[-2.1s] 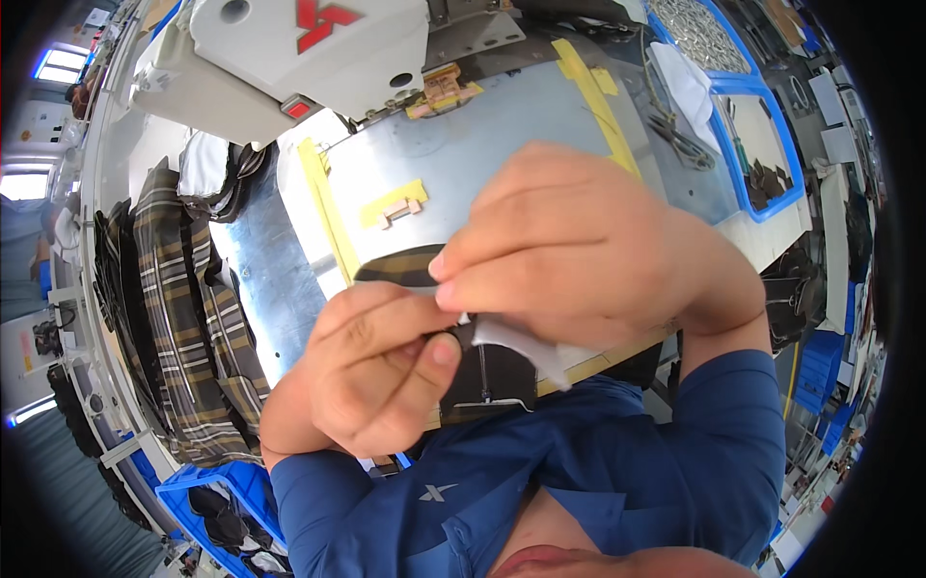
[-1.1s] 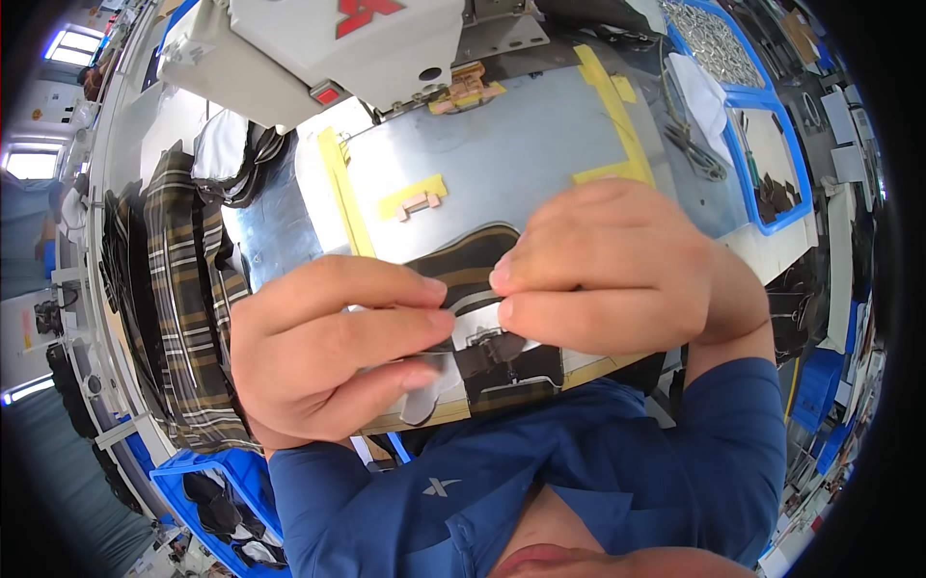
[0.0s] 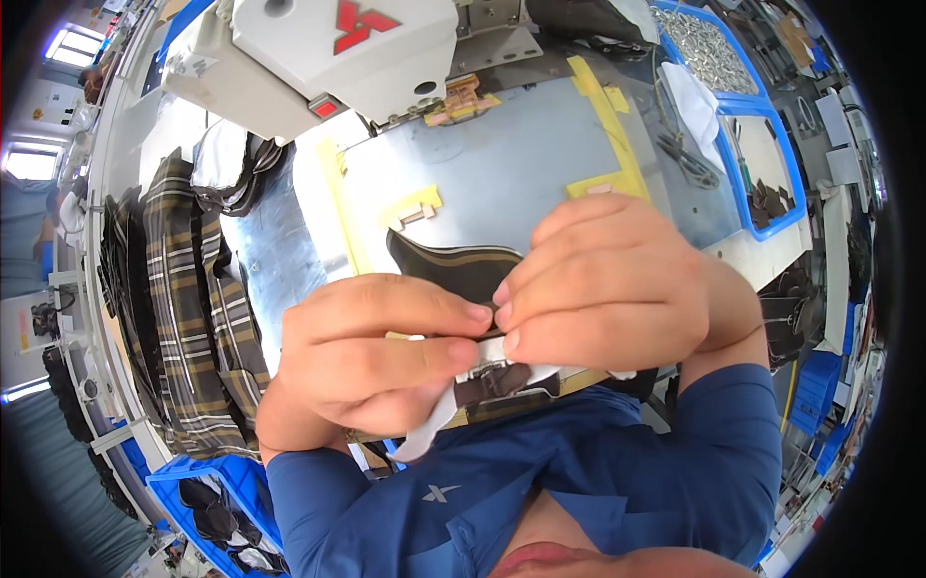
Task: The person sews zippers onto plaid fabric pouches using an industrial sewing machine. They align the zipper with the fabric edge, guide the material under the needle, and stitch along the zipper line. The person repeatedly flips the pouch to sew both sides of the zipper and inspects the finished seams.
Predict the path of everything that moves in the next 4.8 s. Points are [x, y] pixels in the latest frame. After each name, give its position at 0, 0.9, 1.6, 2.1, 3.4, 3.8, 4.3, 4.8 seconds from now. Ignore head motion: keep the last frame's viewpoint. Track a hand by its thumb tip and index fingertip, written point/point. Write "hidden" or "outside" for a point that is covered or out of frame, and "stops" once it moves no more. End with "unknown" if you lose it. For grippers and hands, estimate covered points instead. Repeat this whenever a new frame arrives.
long black and plaid zippered fabric panel: [485, 311] [505, 243] [510, 233] [510, 235] [504, 248] [501, 247] [496, 244] [510, 243]
left hand: [476, 393]/[474, 340] [471, 205]/[451, 192] [504, 228]/[472, 145] [500, 230]/[474, 142] [485, 231]/[460, 144] [485, 226]/[467, 149] [480, 225]/[467, 148] [499, 231]/[492, 186]
right hand: [532, 338]/[522, 335] [488, 131]/[499, 120] [502, 171]/[495, 142] [493, 186]/[489, 150] [496, 174]/[498, 142] [744, 111]/[750, 126] [764, 140]/[767, 132] [539, 97]/[550, 100]

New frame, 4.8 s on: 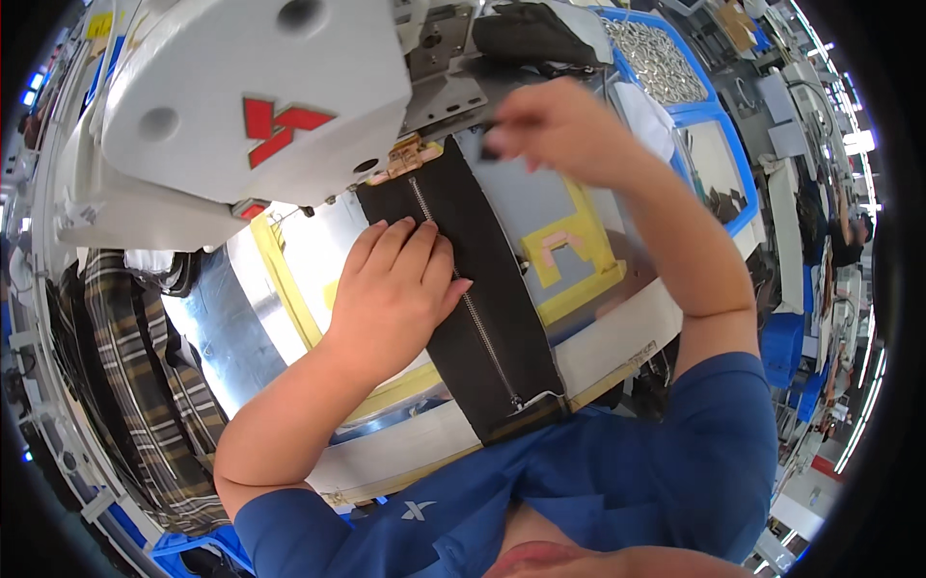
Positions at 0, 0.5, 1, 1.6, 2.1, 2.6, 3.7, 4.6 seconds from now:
long black and plaid zippered fabric panel: [467, 301] [473, 302] [471, 299] [465, 297] [457, 294] [441, 304] [435, 303] [460, 288]
small dark fabric tab: [491, 149] [422, 199] [423, 200] [419, 196] [410, 192] [388, 194] [386, 197] hidden
left hand: [454, 287]/[443, 243] [458, 292]/[446, 248] [458, 293]/[445, 244] [447, 280]/[412, 212] [446, 276]/[403, 213] [431, 268]/[382, 217] [436, 281]/[377, 224] [450, 276]/[415, 208]
right hand: [488, 141]/[499, 140] [445, 206]/[432, 191] [440, 209]/[424, 191] [442, 207]/[431, 196] [462, 198]/[433, 197] [440, 201]/[406, 195] [433, 208]/[404, 199] [637, 62]/[637, 55]

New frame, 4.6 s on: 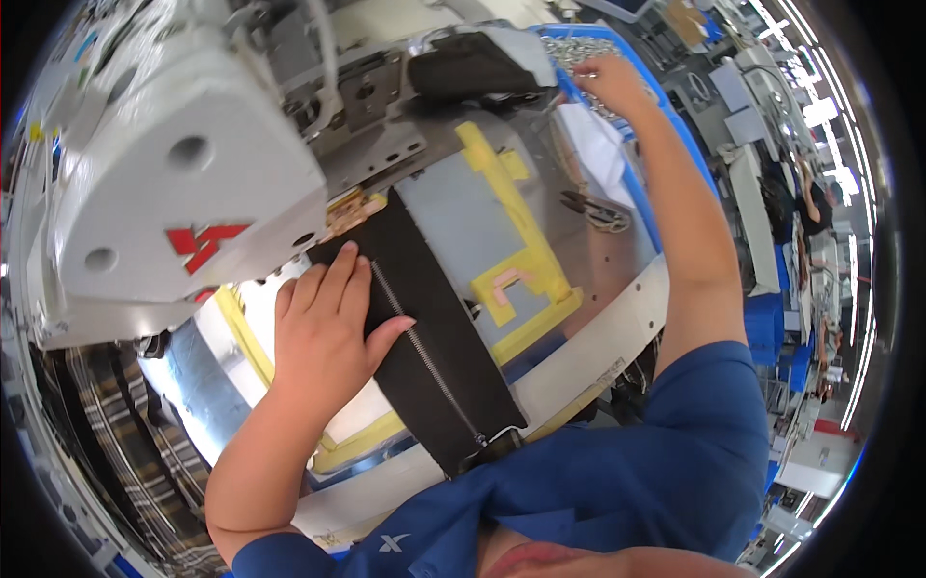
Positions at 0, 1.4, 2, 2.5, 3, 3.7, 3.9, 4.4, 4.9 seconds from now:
long black and plaid zippered fabric panel: [412, 335] [423, 342] [419, 342] [418, 339] [415, 341] [386, 348] stops
metal D-ring: [584, 75] hidden [354, 250] [355, 249] [352, 249] hidden hidden hidden hidden
left hand: [402, 324]/[360, 262] [404, 331]/[369, 263] [396, 329]/[364, 261] [388, 329]/[362, 263] [385, 323]/[358, 261] [361, 317]/[326, 266] [365, 318]/[328, 264] [366, 314]/[326, 257] [380, 321]/[321, 260]
right hand: [578, 76]/[578, 68] [377, 238]/[377, 229] [388, 251]/[373, 238] [387, 253]/[372, 237] [383, 247]/[374, 235] [361, 259]/[353, 248] [365, 265]/[356, 251] [361, 285]/[342, 246] [364, 301]/[341, 245]

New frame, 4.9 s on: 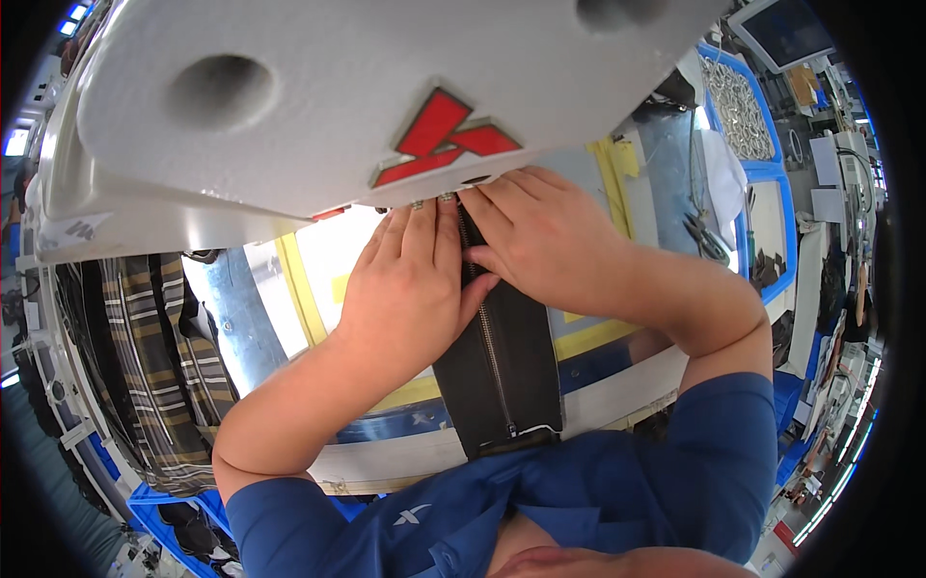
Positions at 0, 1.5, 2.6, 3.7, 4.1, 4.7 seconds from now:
left hand: [484, 281]/[446, 198] [497, 312]/[441, 191] [309, 248]/[274, 209] [442, 303]/[397, 225] [416, 245]/[418, 238] [436, 269]/[432, 248]
right hand: [477, 255]/[471, 189] [470, 274]/[473, 185] [462, 273]/[467, 176] [479, 262]/[460, 211] [484, 238]/[484, 224] [487, 252]/[480, 250]

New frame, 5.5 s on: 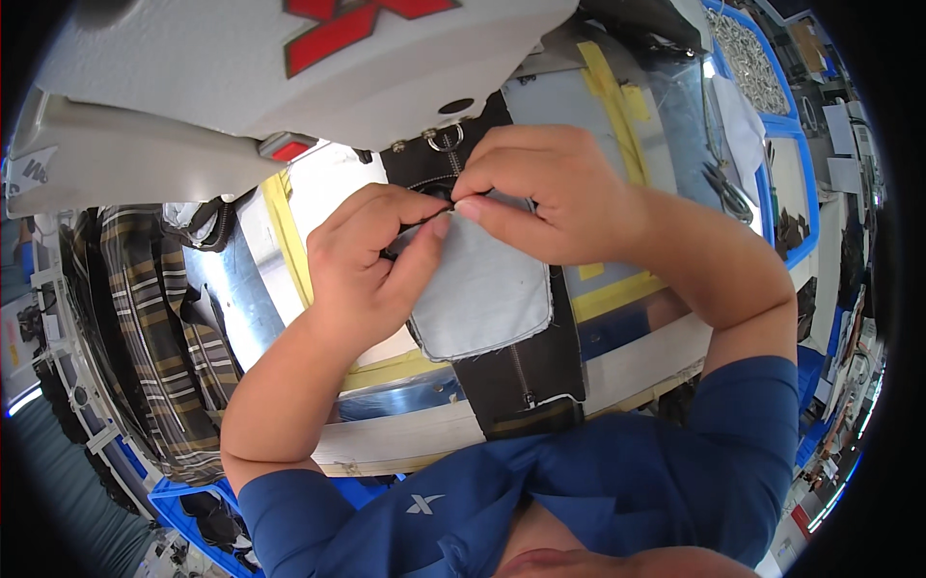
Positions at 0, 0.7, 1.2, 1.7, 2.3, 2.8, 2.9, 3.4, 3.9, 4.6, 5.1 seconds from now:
long black and plaid zippered fabric panel: [515, 355] [515, 355] [515, 355] [515, 355] [515, 355] [515, 355] [515, 355] [515, 355] [515, 355] [519, 308] [500, 322]
small black zip pocket with grey backing: [479, 277] [464, 205] [462, 208] [443, 203] [463, 200] [471, 198] [472, 198] [473, 197] [471, 194] [488, 190] [464, 191]
left hand: [434, 224]/[436, 208] [399, 139]/[371, 130] [391, 150]/[380, 125] [388, 137]/[377, 116] [387, 147]/[376, 121] [393, 151]/[381, 126] [395, 150]/[383, 127] [390, 153]/[378, 130] [377, 162]/[362, 139] [499, 282]/[465, 210] [476, 286]/[442, 214]
right hand: [474, 205]/[467, 195] [458, 119]/[471, 119] [459, 122]/[474, 117] [445, 119]/[461, 112] [466, 112]/[480, 106] [476, 112]/[493, 110] [478, 110]/[494, 109] [473, 106]/[497, 106] [471, 106]/[488, 105] [477, 107]/[494, 107] [467, 114]/[443, 94]

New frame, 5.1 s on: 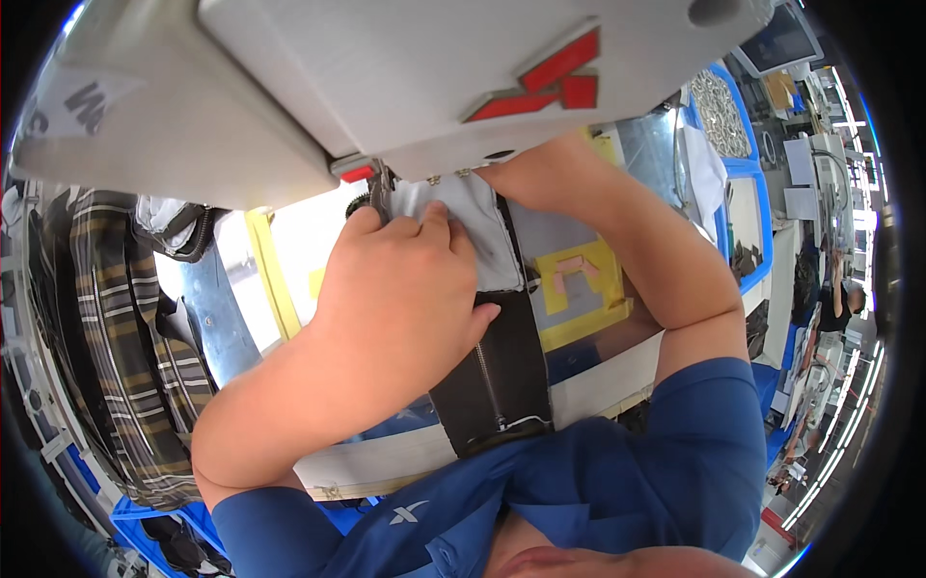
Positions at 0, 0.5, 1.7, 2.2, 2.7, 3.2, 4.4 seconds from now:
long black and plaid zippered fabric panel: [488, 347] [488, 338] [500, 338] [504, 321] [612, 444] [444, 417] outside
metal D-ring: hidden hidden hidden hidden hidden [333, 396] [572, 523]
small black zip pocket with grey backing: [460, 224] [459, 225] [468, 217] [460, 211] [518, 261] [278, 403] [571, 549]
left hand: [466, 313]/[438, 244] [463, 319]/[438, 244] [474, 348]/[457, 268] [464, 311]/[457, 282] [479, 278]/[425, 264] [228, 315]/[202, 294] unknown
right hand: [469, 151]/[447, 129] [481, 155]/[457, 127] [494, 134]/[473, 108] [490, 138]/[496, 137] [566, 218]/[552, 181] [584, 417]/[601, 390] [548, 493]/[516, 447]

